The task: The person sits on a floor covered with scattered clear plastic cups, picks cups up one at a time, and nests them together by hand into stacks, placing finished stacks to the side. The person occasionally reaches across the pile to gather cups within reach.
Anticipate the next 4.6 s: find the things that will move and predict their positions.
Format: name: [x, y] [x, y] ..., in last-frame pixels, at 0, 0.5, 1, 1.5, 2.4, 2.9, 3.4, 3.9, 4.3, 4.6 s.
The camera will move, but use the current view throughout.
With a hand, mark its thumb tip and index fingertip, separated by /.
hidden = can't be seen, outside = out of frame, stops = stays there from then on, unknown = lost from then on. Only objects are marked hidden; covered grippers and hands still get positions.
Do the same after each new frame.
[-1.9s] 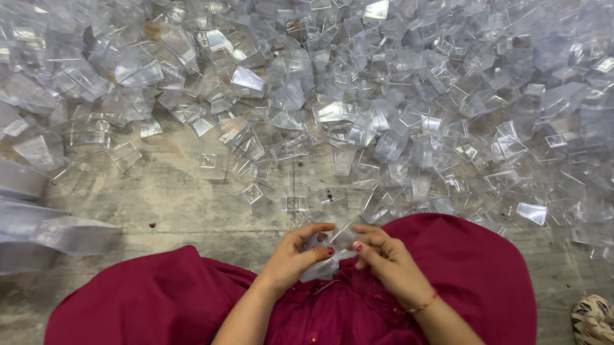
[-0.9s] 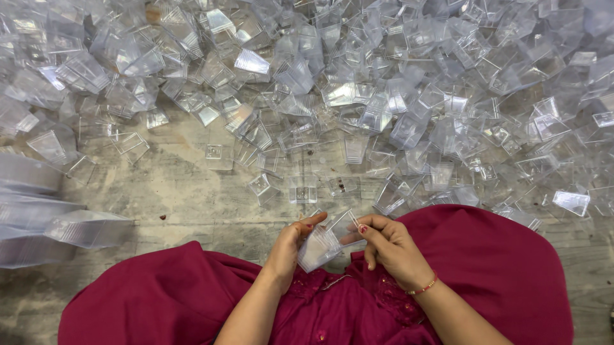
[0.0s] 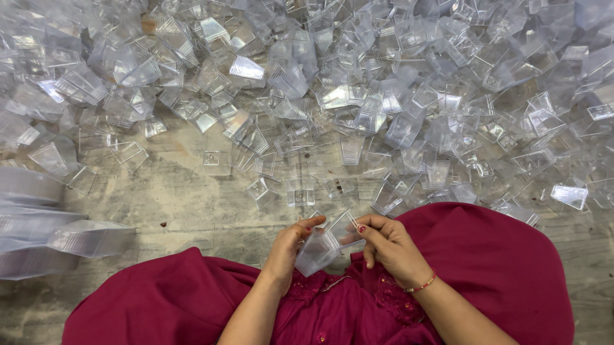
short stack of clear plastic cups: [316, 253] [324, 246] [322, 242] [328, 254] [313, 242] [322, 246] [324, 249] [326, 248] [270, 248] [230, 247]
clear plastic cup: [343, 229] [331, 240] [346, 214] [358, 234] hidden hidden hidden hidden hidden hidden
left hand: [305, 234]/[323, 221] [333, 240]/[326, 216] [332, 241]/[324, 206] [339, 238]/[342, 219] [312, 217]/[327, 220] [341, 221]/[352, 210] [340, 235]/[334, 211] [334, 238]/[331, 208] [190, 219]/[173, 202] [180, 250]/[171, 204]
right hand: [362, 227]/[349, 232] [349, 244]/[335, 244] [368, 230]/[357, 226] [381, 212]/[361, 212] [364, 150]/[370, 139] [374, 227]/[365, 221] [359, 242]/[342, 235] [356, 243]/[344, 236] [368, 216]/[357, 215] [356, 224]/[348, 223]

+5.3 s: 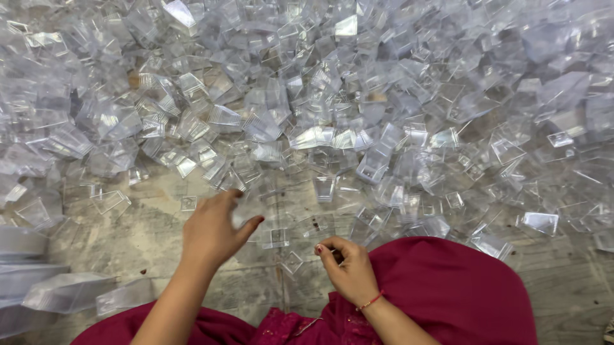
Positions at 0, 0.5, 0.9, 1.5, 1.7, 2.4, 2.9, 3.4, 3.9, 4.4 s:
short stack of clear plastic cups: [125, 298] [125, 298] [125, 298] [125, 298] [125, 298] [125, 298] [125, 298] [125, 298] [125, 298] [134, 289]
short stack of clear plastic cups: hidden [266, 262] [286, 255] [298, 276] [296, 272] [288, 270] [256, 262] outside hidden hidden
ribbed clear nested cups: [324, 188] [328, 178] [344, 185] [305, 277] [307, 268] hidden hidden hidden hidden hidden
left hand: [255, 223]/[238, 196] [265, 257]/[264, 232] [304, 267]/[297, 232] [310, 287]/[306, 255] [307, 285]/[303, 251] [304, 284]/[304, 245] [233, 241]/[267, 228] [19, 300]/outside [87, 271]/[79, 269] [140, 296]/[135, 278]
right hand: [321, 248]/[319, 249] [322, 180]/[327, 165] [358, 196]/[358, 191] [321, 283]/[307, 275] [331, 274]/[318, 267] [333, 273]/[329, 270] [354, 233]/[350, 233] [351, 233]/[346, 232] [361, 237]/[356, 236] [351, 238]/[348, 239]

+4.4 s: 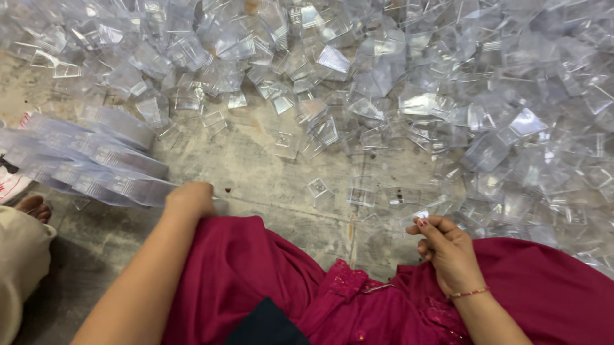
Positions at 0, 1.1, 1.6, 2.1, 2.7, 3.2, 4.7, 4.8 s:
short stack of clear plastic cups: [217, 205] [189, 198] stops
stack of clear plastic cups: hidden [360, 232] [385, 228] [375, 229] [354, 235] [361, 224] [372, 231] [371, 231]
left hand: [212, 213]/[208, 197] [379, 229]/[365, 203] [398, 243]/[388, 198] [390, 247]/[387, 203] [351, 220]/[360, 205] [377, 239]/[375, 201] [390, 253]/[381, 205] [390, 253]/[381, 208]
right hand: [424, 223]/[419, 222] [425, 166]/[435, 147] [423, 245]/[410, 249] [417, 245]/[404, 244] [481, 192]/[507, 169] [416, 202]/[438, 177] [420, 235]/[418, 223] [415, 241]/[413, 225]

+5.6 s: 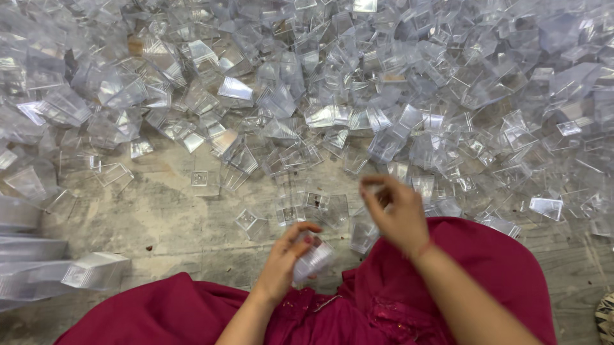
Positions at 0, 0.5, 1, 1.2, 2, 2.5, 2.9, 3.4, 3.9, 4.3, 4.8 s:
stack of clear plastic cups: [311, 259] [307, 256] [309, 265] [305, 268] [319, 254] [317, 251] [315, 247] [314, 243] [309, 244] [310, 246] [281, 248]
clear plastic cup: hidden hidden hidden hidden hidden hidden hidden hidden [336, 234] [350, 282] [386, 248]
left hand: [311, 244]/[319, 232] [316, 246]/[308, 216] [315, 254]/[314, 228] [310, 252]/[313, 245] [329, 250]/[327, 225] [329, 256]/[322, 230] [330, 255]/[316, 226] [327, 255]/[318, 221] [327, 254]/[316, 219] [327, 257]/[319, 218] [253, 223]/[290, 209]
right hand: [365, 194]/[364, 182] [351, 186]/[347, 179] [327, 252]/[307, 254] [358, 193]/[349, 180] [374, 234]/[368, 233] [353, 246]/[344, 238] [344, 251]/[336, 241] [344, 249]/[335, 241] [352, 242]/[345, 236] [336, 261]/[328, 258] [390, 210]/[381, 215]

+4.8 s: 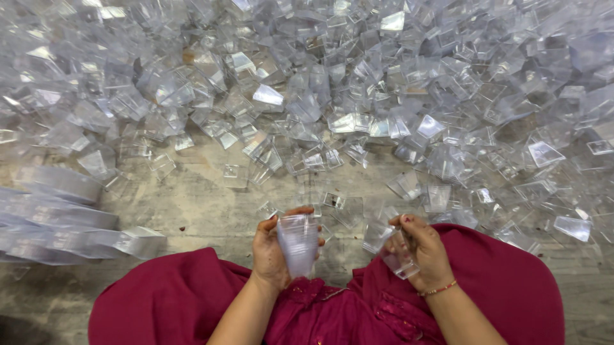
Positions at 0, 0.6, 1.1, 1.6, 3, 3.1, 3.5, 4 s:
stack of clear plastic cups: [298, 243] [235, 250] [196, 239] [130, 232] hidden hidden hidden hidden
small stack of clear plastic cups: hidden hidden hidden hidden [329, 262] [329, 257] [333, 260] [341, 275]
clear plastic cup: [400, 255] [389, 255] [390, 253] [389, 254] [360, 298] [370, 273] [343, 256] hidden
left hand: [275, 217]/[309, 209] [198, 220]/[240, 203] [150, 216]/[182, 204] [71, 202]/[105, 199] [332, 255]/[333, 243] [327, 246]/[327, 237] [339, 257]/[336, 232] [347, 273]/[345, 237]
right hand: [407, 219]/[396, 222] [387, 224]/[379, 229] [389, 221]/[380, 227] [387, 224]/[377, 229] [344, 269]/[338, 271] [369, 236]/[361, 231] [357, 239]/[346, 215] [340, 254]/[332, 237]

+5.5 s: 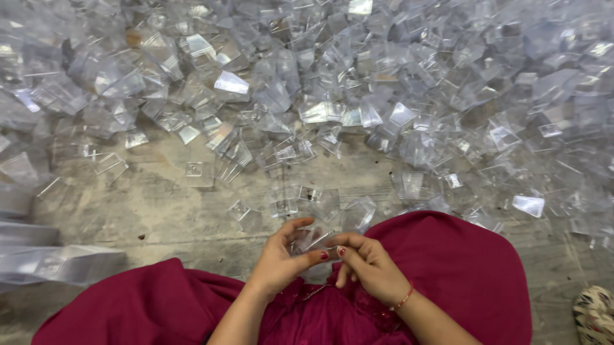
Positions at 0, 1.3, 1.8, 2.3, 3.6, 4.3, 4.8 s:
small stack of clear plastic cups: [313, 248] [297, 238] [97, 252] hidden hidden hidden hidden
left hand: [321, 255]/[313, 221] [281, 217]/[296, 212] [109, 269]/[93, 248] [82, 240]/[84, 212] [285, 189]/[288, 160] [334, 50]/[309, 39] [327, 117]/[308, 119]
right hand: [342, 248]/[325, 244] [370, 221]/[345, 218] [344, 227]/[333, 226] [348, 229]/[336, 228] [551, 44]/[504, 59] [465, 29]/[465, 37] [383, 110]/[375, 117]

